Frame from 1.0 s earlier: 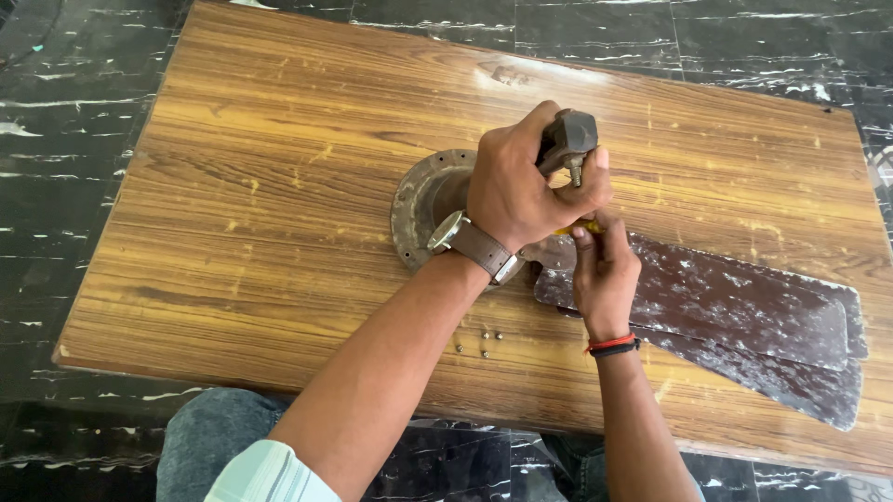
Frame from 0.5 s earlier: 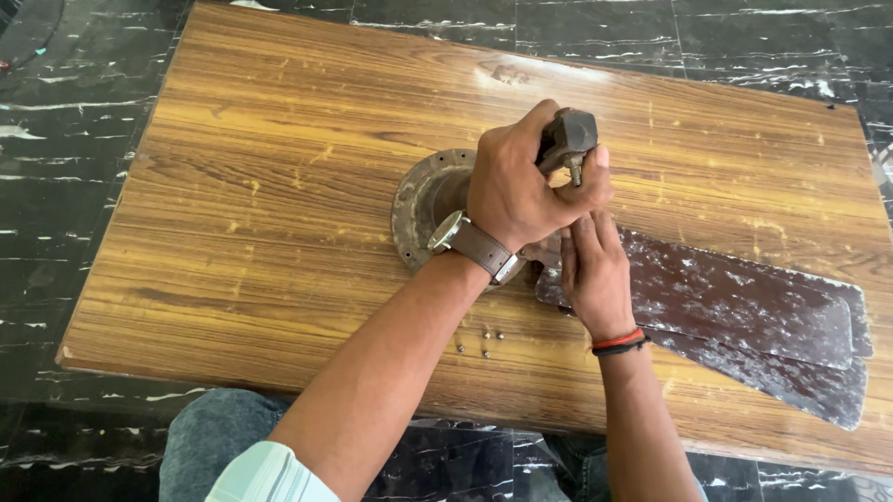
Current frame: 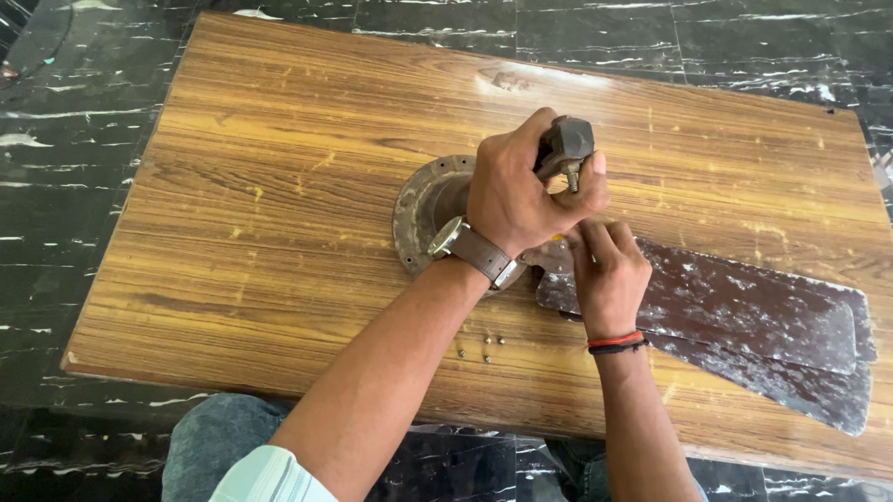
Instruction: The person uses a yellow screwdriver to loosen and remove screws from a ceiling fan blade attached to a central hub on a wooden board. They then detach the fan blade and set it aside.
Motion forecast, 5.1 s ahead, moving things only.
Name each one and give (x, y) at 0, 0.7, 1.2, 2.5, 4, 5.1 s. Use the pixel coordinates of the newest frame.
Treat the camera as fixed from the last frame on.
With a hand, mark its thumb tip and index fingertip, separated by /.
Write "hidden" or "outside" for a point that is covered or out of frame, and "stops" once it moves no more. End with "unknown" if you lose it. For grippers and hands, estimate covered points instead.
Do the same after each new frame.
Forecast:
yellow screwdriver: (558, 237) hidden hidden hidden (580, 232) (575, 254)
metal fan hub with downrod: (451, 211) (453, 209) (451, 208) (453, 208) (448, 208) (490, 234)
speckled brown fan blade: (712, 303) (712, 303) (712, 303) (712, 303) (712, 303) (445, 60)
left hand: (606, 162)/(571, 151) (607, 161)/(571, 154) (606, 162)/(571, 154) (610, 156)/(576, 147) (582, 136)/(552, 133) (558, 108)/(538, 136)
right hand: (569, 231)/(583, 222) (565, 231)/(574, 215) (557, 231)/(564, 221) (567, 228)/(573, 214) (571, 224)/(588, 226) (580, 267)/(592, 266)

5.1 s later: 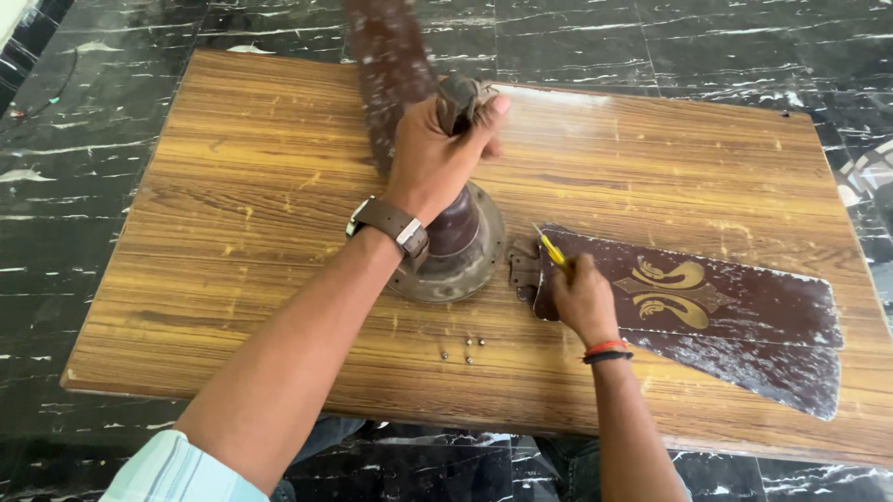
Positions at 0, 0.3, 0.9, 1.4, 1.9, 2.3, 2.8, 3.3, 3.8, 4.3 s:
yellow screwdriver: (553, 251) (560, 261) (588, 244) (561, 197) (548, 230) (589, 245) (520, 263) (519, 254) (523, 254) (489, 314)
metal fan hub with downrod: (449, 230) (454, 235) (449, 234) (432, 229) (418, 219) stops
speckled brown fan blade: (391, 70) (313, 76) (350, 76) (367, 67) (386, 63) (394, 66) (389, 67) (382, 75) stops
speckled brown fan blade: (691, 297) (690, 288) (676, 310) (697, 280) (672, 292) (669, 291) (659, 287) (659, 284) stops
left hand: (500, 108)/(490, 136) (508, 112)/(499, 147) (498, 121)/(496, 144) (514, 140)/(509, 160) (533, 161)/(530, 167) (540, 154)/(534, 161) (538, 149)/(537, 154) (536, 149)/(529, 158) stops
right hand: (557, 263)/(569, 262) (546, 299)/(579, 252) (584, 264)/(599, 256) (559, 210)/(573, 196) (550, 238)/(559, 223) (576, 251)/(587, 270) (511, 274)/(522, 237) (500, 267)/(514, 236) (503, 269)/(516, 234) (488, 323)/(488, 312)

